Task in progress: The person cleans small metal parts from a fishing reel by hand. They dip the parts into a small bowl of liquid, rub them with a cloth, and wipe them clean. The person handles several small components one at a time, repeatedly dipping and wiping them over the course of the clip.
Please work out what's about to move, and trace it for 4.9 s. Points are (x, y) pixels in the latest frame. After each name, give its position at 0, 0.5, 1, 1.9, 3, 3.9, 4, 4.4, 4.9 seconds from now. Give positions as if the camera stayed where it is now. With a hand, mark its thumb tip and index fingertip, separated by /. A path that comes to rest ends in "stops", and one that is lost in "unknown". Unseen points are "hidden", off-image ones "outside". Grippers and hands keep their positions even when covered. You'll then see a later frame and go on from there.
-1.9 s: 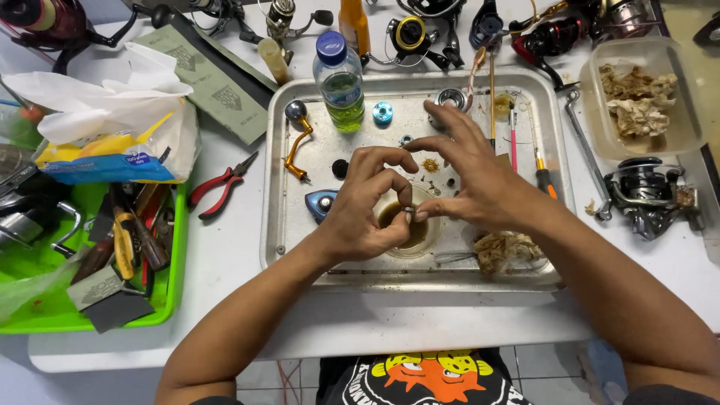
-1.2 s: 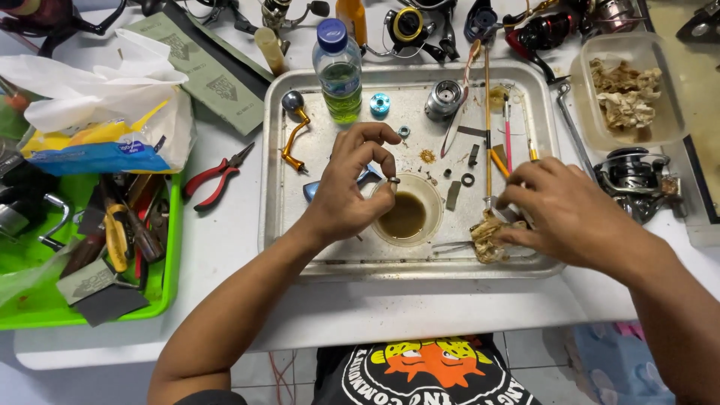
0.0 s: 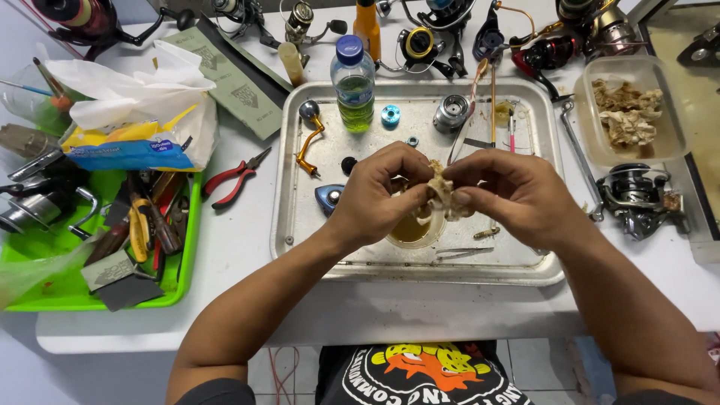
stained crumpled cloth: (440, 197) (454, 193) (459, 192) (456, 203) (440, 184) (436, 187) (436, 185) (431, 192) (438, 195)
left hand: (432, 188)/(430, 180) (450, 203)/(445, 166) (442, 203)/(456, 179) (442, 194)/(438, 192) (429, 177)/(424, 171) (429, 198)/(429, 157) (429, 197)/(429, 157) (426, 197)/(431, 162) (435, 197)/(427, 161)
right hand: (458, 196)/(442, 175) (457, 179)/(456, 177) (460, 170)/(455, 165) (436, 198)/(434, 190) (447, 190)/(449, 174) (455, 177)/(450, 174) (440, 192)/(445, 174) (443, 189)/(443, 181) (450, 191)/(448, 187)

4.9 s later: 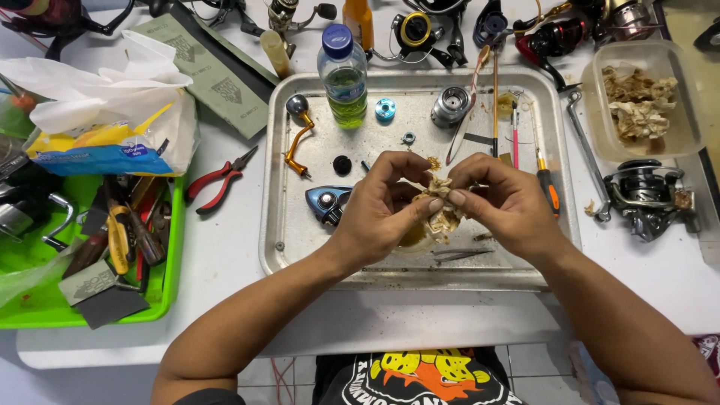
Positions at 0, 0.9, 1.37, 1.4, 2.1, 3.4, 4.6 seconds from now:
stained crumpled cloth: (438, 209) (431, 219) (433, 209) (432, 209) (432, 203) (432, 211) (424, 218)
small silver bearing: hidden hidden hidden hidden (437, 195) (452, 189) (440, 192)
right hand: (450, 198)/(447, 193) (443, 202)/(442, 189) (452, 183)/(448, 170) (453, 180)/(449, 161) (453, 188)/(453, 187) (458, 191)/(449, 185) (440, 198)/(439, 185)

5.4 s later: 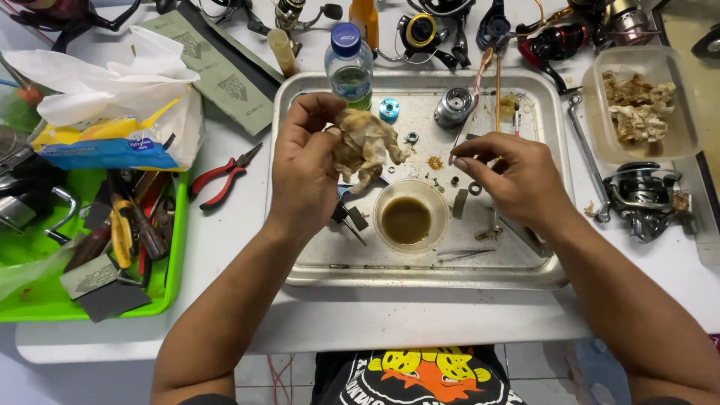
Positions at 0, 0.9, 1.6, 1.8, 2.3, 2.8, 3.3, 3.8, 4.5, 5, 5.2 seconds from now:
stained crumpled cloth: (363, 144) (419, 134) (507, 208) (488, 240) (475, 229) stops
small silver bearing: (453, 159) hidden hidden hidden (398, 158) stops
small dark metal sleeve: (454, 180) (454, 180) (454, 180) (454, 180) (453, 178) (453, 215) (453, 229) (457, 224) (456, 223) (448, 215) (436, 193)
left hand: (336, 133)/(338, 101) (414, 151)/(433, 113) (427, 148)/(431, 133) (400, 166)/(405, 158) (388, 179)/(394, 173) (450, 226)/(447, 208) (448, 233)/(463, 230) (445, 228)/(460, 225) (444, 228)/(462, 226) (438, 220)/(453, 210) (426, 197)/(435, 187)
right hand: (460, 163)/(456, 153) (439, 120)/(438, 101) (490, 201)/(487, 196) (484, 257)/(476, 222) (458, 183)/(457, 174) (455, 224)/(453, 211) (452, 240)/(454, 228) (452, 233)/(454, 218) (452, 232)/(454, 221) (451, 221)/(449, 207) (477, 195)/(477, 167)

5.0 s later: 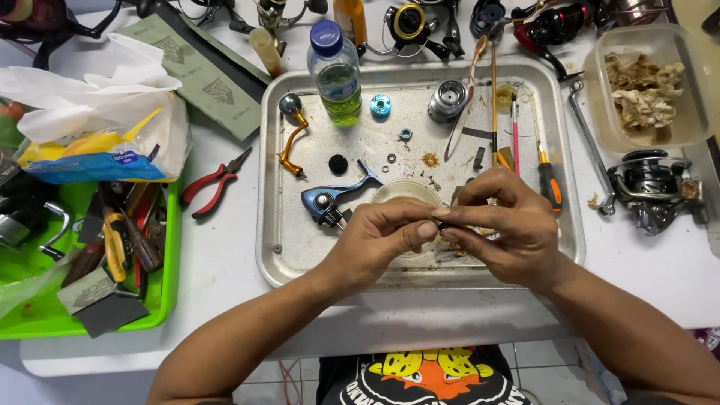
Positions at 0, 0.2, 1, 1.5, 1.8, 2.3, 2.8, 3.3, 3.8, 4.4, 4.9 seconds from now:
small dark metal sleeve: (438, 224) (424, 202) (397, 186) (411, 216) (411, 237) (402, 226) (395, 216) (387, 207) hidden hidden hidden
small gray sandpaper strip: (457, 196) (457, 196) (457, 205) (431, 227) (418, 243) (418, 235) (418, 227) (418, 220) (399, 246) (400, 250) (402, 253)
left hand: (431, 227)/(446, 215) (416, 203)/(426, 191) (389, 187)/(404, 187) (408, 210)/(417, 221) (413, 233)/(412, 251) (416, 229)/(412, 247) (415, 228)/(406, 246) (386, 193)/(394, 220) (412, 216)/(407, 247) (415, 220)/(405, 253) (411, 219)/(411, 245)
right hand: (444, 227)/(441, 213) (470, 198)/(470, 169) (464, 214)/(459, 195) (440, 238)/(442, 223) (422, 252)/(428, 225) (419, 250)/(429, 224) (416, 249)/(424, 227) (432, 223)/(426, 210) (410, 239)/(416, 218) (412, 243)/(420, 213) (407, 239)/(413, 218)

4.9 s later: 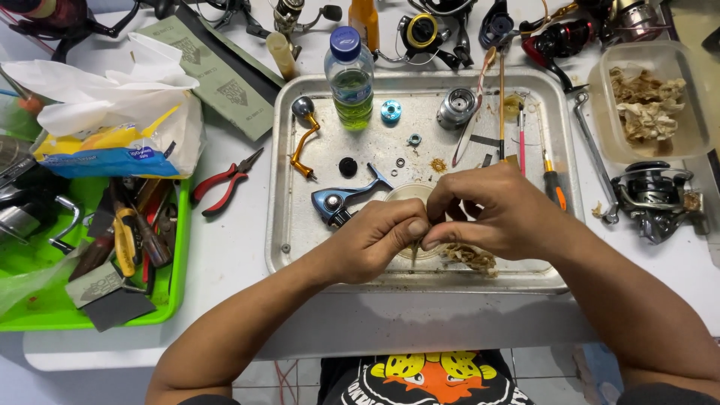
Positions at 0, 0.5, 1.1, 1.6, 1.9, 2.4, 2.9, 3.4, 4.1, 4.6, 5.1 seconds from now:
small gray sandpaper strip: (414, 252) (429, 246) (431, 247) (431, 246) (434, 230) (443, 209) (430, 208) (425, 227) (427, 223) (427, 223) hidden
left hand: (424, 219)/(422, 245) (418, 224)/(431, 229) (423, 227)/(430, 237) (424, 223)/(428, 242) (416, 221)/(427, 217) (408, 229)/(423, 229) (411, 232)/(417, 223) (411, 230)/(422, 226) (405, 220)/(413, 218) (420, 231)/(421, 222) (424, 237)/(423, 244)
right hand: (419, 239)/(424, 219) (423, 230)/(425, 213) (428, 227)/(426, 217) (426, 224)/(423, 216) (432, 221)/(427, 215) (457, 214)/(461, 207) (442, 218)/(438, 186) (429, 230)/(426, 216) (433, 217)/(434, 222) (433, 227)/(428, 217) (424, 239)/(420, 229)

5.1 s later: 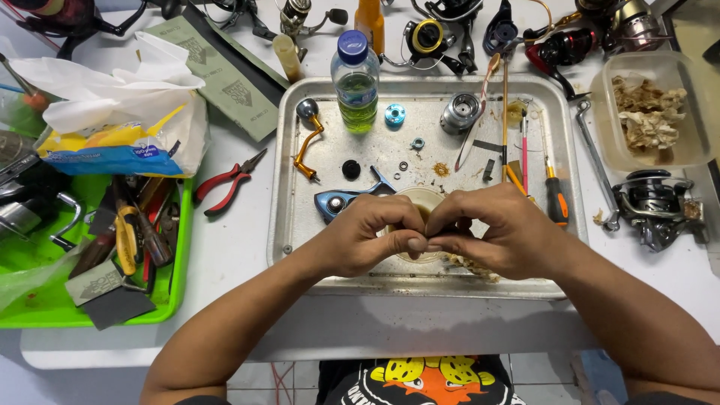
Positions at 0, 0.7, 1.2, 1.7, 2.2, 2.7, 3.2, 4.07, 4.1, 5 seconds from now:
left hand: (426, 240)/(426, 247) (430, 245)/(427, 252) (439, 268)/(428, 254) (428, 238)/(416, 261) (426, 235)/(405, 263) (428, 242)/(407, 252) (426, 261)/(406, 246) (421, 220)/(393, 263) (421, 220)/(388, 268) (431, 241)/(413, 254)
right hand: (426, 242)/(423, 232) (435, 242)/(434, 238) (429, 259)/(433, 253) (445, 245)/(435, 249) (430, 238)/(429, 247) (424, 237)/(431, 231) (416, 249)/(424, 245) (423, 232)/(425, 237) (425, 234)/(425, 243) (422, 236)/(427, 233)

